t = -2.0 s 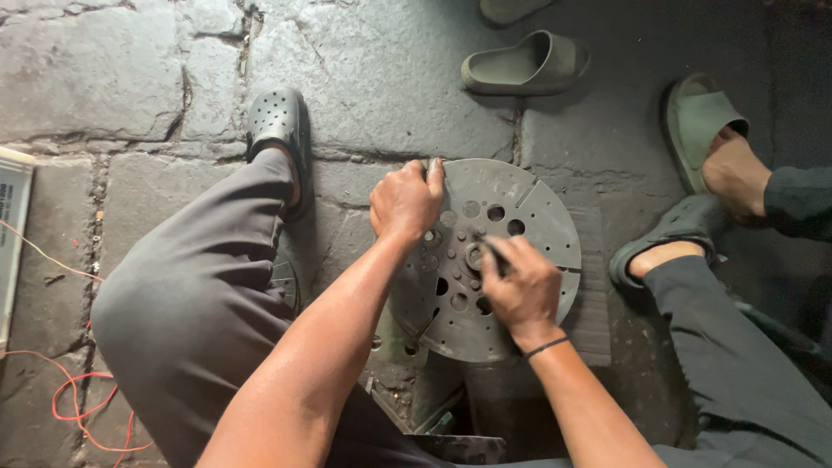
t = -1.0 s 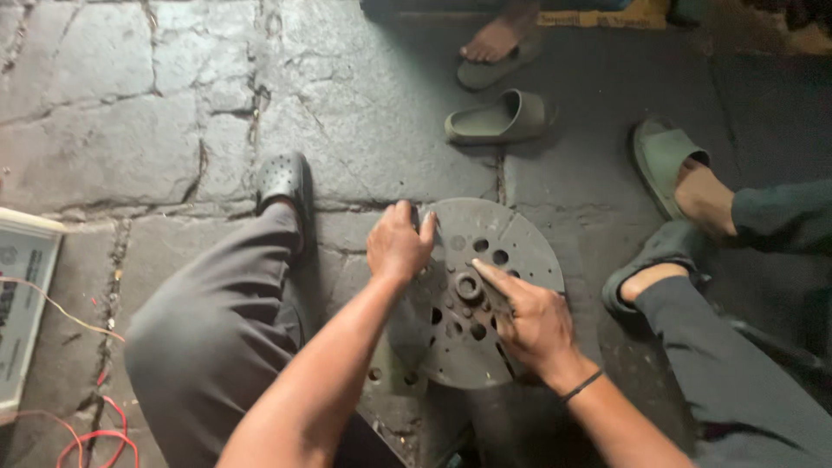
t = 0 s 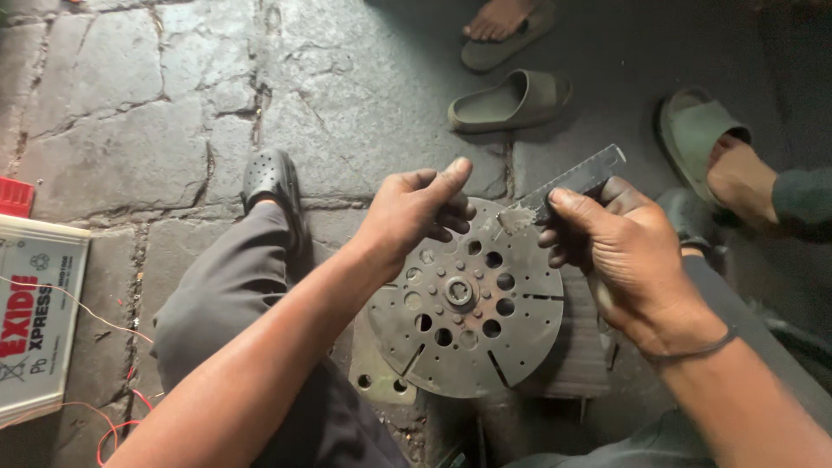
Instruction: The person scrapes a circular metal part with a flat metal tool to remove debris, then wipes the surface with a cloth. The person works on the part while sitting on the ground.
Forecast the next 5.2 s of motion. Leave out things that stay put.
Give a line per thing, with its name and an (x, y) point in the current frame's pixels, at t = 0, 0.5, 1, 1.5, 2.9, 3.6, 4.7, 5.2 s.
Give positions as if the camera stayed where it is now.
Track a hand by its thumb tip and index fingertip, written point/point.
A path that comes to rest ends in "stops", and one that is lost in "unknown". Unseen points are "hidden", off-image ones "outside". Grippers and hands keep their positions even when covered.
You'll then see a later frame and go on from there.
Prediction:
flat metal scraper blade: (562, 190) (564, 192) (567, 182) (579, 164) (605, 193) (600, 183) (481, 358) (589, 255)
left hand: (459, 168)/(462, 199) (505, 204)/(506, 213) (495, 196)/(495, 210) (515, 224)/(516, 235) (432, 192)/(424, 187) (443, 221)/(407, 188) (477, 224)/(452, 171) (466, 348)/(460, 266)
right hand: (562, 195)/(563, 198) (549, 203)/(554, 203) (548, 188)/(550, 191) (575, 165)/(577, 167) (593, 198)/(601, 199) (589, 190)/(596, 187) (477, 381)/(484, 366) (601, 240)/(596, 251)

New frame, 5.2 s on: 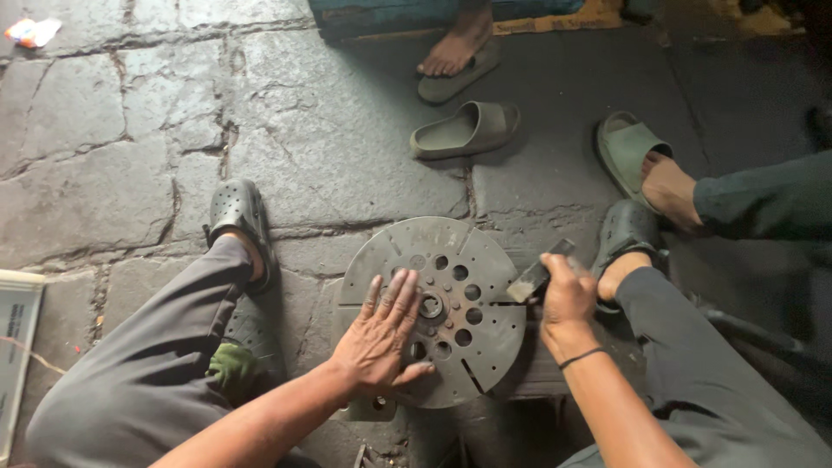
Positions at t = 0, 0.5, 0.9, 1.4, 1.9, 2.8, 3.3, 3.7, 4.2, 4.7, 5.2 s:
flat metal scraper blade: (541, 270) (571, 252) (524, 259) (522, 261) (537, 267) (502, 262) (509, 248) (514, 261) (497, 258) (469, 271) (451, 317)
left hand: (433, 368)/(423, 288) (556, 362)/(555, 294) (469, 255)/(444, 202) (428, 352)/(418, 284) (498, 392)/(521, 337) (447, 275)/(429, 218) (355, 262)/(348, 274) (365, 243)/(351, 253) (386, 241)/(369, 258) (388, 243)/(372, 262) (387, 239)/(378, 264)
right hand: (550, 256)/(547, 266) (585, 239)/(579, 245) (534, 246)/(530, 249) (529, 248)/(524, 255) (553, 248)/(544, 257) (504, 249)/(509, 261) (516, 237)/(518, 252) (521, 247)/(511, 256) (495, 253)/(497, 254) (497, 289)/(466, 279) (456, 337)/(457, 302)

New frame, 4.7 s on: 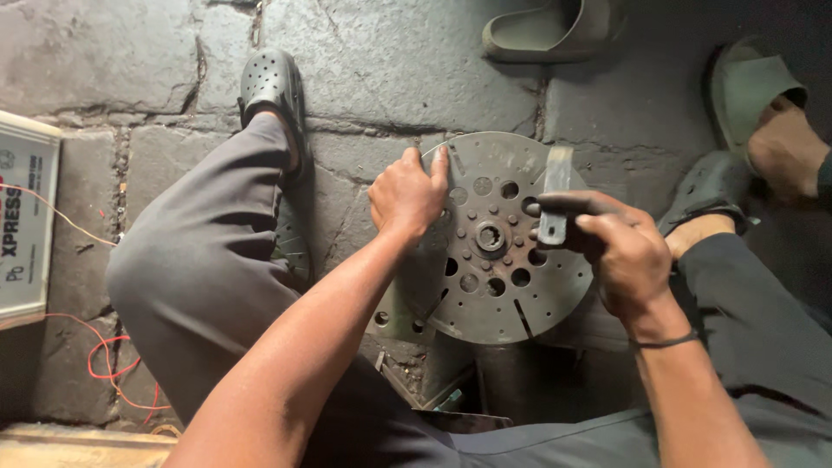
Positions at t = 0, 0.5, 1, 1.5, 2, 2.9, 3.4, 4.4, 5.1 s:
flat metal scraper blade: (555, 195) (508, 242) (499, 205) (510, 214) (530, 227) (512, 242) (517, 205) (480, 244) (493, 248)
right hand: (586, 220)/(550, 204) (511, 263)/(519, 227) (497, 216)/(515, 209) (505, 219)/(530, 217) (520, 229)/(537, 234) (506, 237)/(526, 235) (509, 204)/(531, 206) (477, 250)/(493, 242) (487, 256)/(501, 245)

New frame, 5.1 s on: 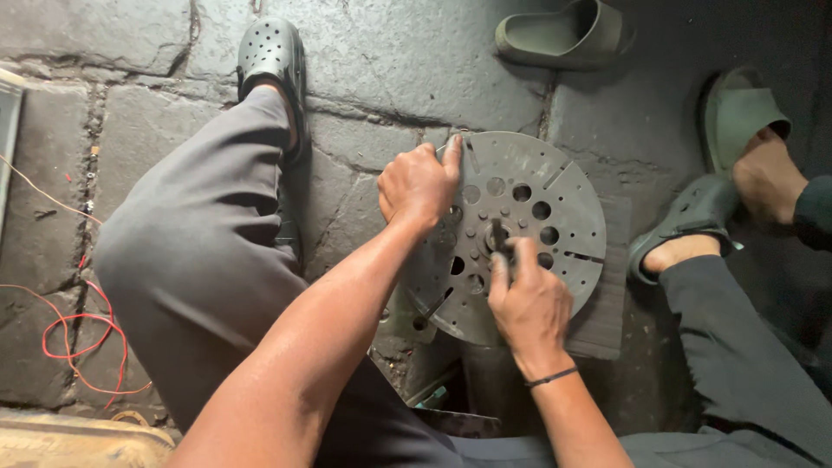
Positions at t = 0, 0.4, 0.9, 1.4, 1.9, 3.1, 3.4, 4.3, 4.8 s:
flat metal scraper blade: (502, 247) (494, 243) (495, 250) (495, 240) (496, 234) (494, 238) (493, 229) (505, 241) (507, 246)
right hand: (495, 255)/(509, 245) (491, 251)/(502, 239) (492, 258)/(499, 243) (492, 248)/(502, 234) (493, 244)/(501, 230) (491, 246)/(501, 236) (489, 236)/(501, 231) (499, 249)/(514, 207) (499, 255)/(518, 218)

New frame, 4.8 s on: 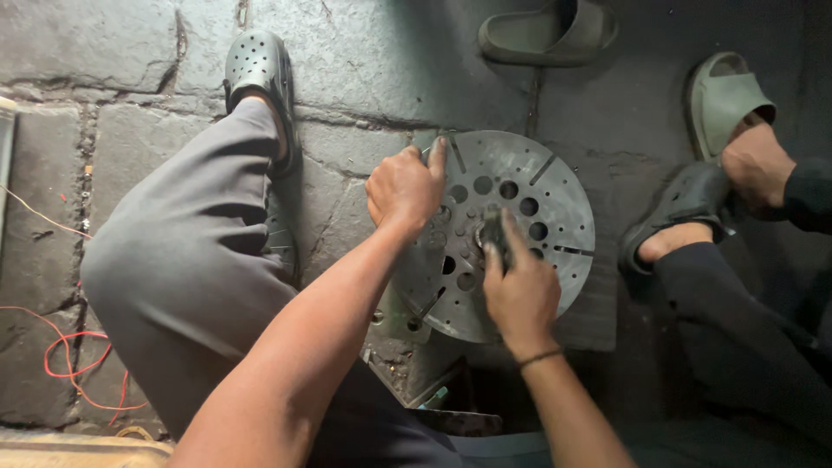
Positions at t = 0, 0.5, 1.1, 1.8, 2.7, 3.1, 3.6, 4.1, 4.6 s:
flat metal scraper blade: (495, 238) (505, 230) (539, 237) (507, 243) (510, 247) (507, 246) (508, 238) (508, 246) (507, 236)
right hand: (488, 247)/(505, 209) (496, 239)/(514, 197) (527, 247)/(552, 211) (501, 253)/(514, 214) (503, 257)/(519, 218) (500, 250)/(513, 209) (500, 248)/(517, 211) (495, 257)/(526, 215) (493, 246)/(523, 208)

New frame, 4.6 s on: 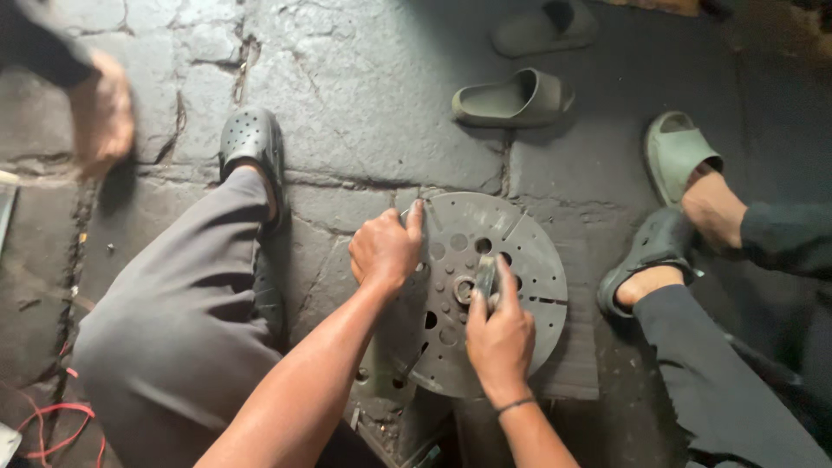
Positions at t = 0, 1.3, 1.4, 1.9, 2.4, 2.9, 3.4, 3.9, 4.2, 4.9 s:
flat metal scraper blade: (486, 282) (483, 300) (488, 294) (472, 297) (485, 292) (492, 281) (478, 284) (467, 303) (476, 290) (470, 282)
right hand: (474, 292)/(498, 256) (467, 306)/(501, 271) (471, 303)/(500, 272) (461, 313)/(488, 270) (474, 302)/(496, 263) (484, 296)/(505, 258) (471, 298)/(492, 257) (463, 312)/(479, 268) (468, 301)/(489, 261) (462, 293)/(484, 260)

